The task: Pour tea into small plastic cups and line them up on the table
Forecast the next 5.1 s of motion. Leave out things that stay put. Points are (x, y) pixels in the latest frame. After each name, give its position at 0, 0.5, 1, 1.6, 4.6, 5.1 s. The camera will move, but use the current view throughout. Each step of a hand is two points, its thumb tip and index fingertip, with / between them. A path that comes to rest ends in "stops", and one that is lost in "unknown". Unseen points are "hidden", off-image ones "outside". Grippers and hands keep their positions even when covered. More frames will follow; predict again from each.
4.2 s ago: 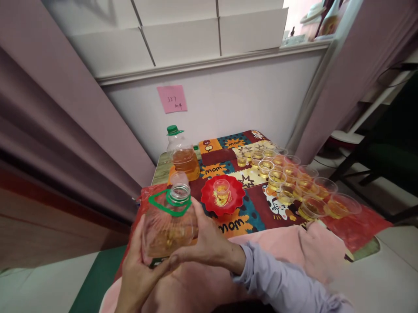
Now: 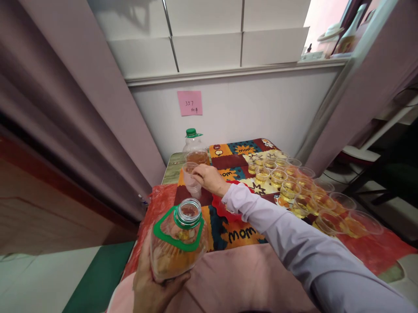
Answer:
large open tea bottle with pink label and green handle: (178, 243) (184, 233) (185, 227) (200, 219) (189, 230) (188, 231)
small clear plastic cup: (191, 174) (235, 194) (235, 196) stops
left hand: (187, 266)/(152, 231) (189, 258)/(154, 224) (191, 254)/(158, 220) (204, 247)/(174, 211) unknown
right hand: (193, 175)/(192, 176) (238, 196)/(237, 200) (243, 197)/(237, 196) (218, 247)/(206, 198) (223, 213)/(212, 201) (225, 212)/(211, 203)

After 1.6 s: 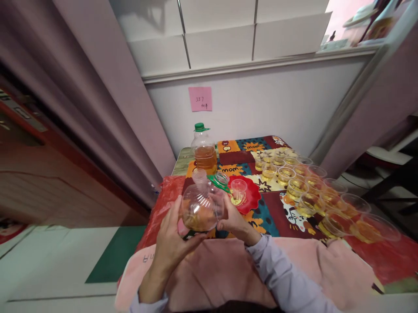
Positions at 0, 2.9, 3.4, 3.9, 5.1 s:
large open tea bottle with pink label and green handle: (202, 207) (192, 215) stops
right hand: (216, 231)/(210, 189) (224, 203)/(215, 193) stops

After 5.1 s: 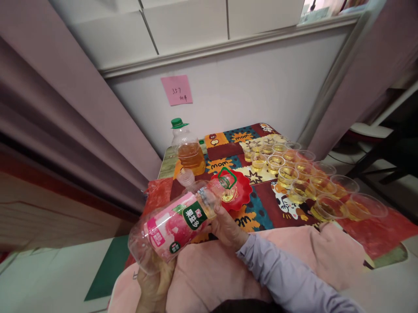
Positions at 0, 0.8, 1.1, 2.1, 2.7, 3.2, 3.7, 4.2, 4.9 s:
left hand: (146, 244)/(149, 230) (146, 247)/(148, 228) (146, 246)/(149, 228) (148, 243)/(149, 226) (148, 244)/(151, 228) (144, 242)/(154, 228) (143, 258)/(151, 229) (150, 258)/(149, 228) (149, 254)/(156, 230)
right hand: (213, 205)/(200, 198) (214, 203)/(200, 196) (214, 203)/(200, 195) (214, 203)/(202, 193) (213, 203)/(202, 194) (205, 213)/(207, 191) (193, 232)/(200, 190) (216, 210)/(217, 189) (227, 184)/(230, 170)

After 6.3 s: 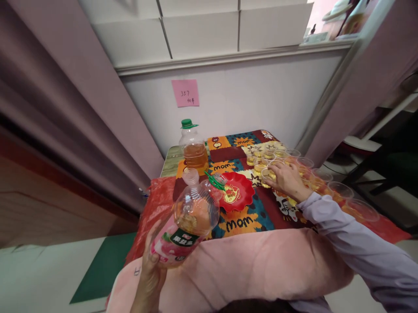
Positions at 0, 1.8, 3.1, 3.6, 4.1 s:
small clear plastic cup: hidden (190, 180) (230, 188) stops
right hand: (264, 178)/(266, 169) (188, 182)/(188, 174) (235, 188)/(231, 182) (235, 187)/(231, 189) (230, 189)/(227, 182)

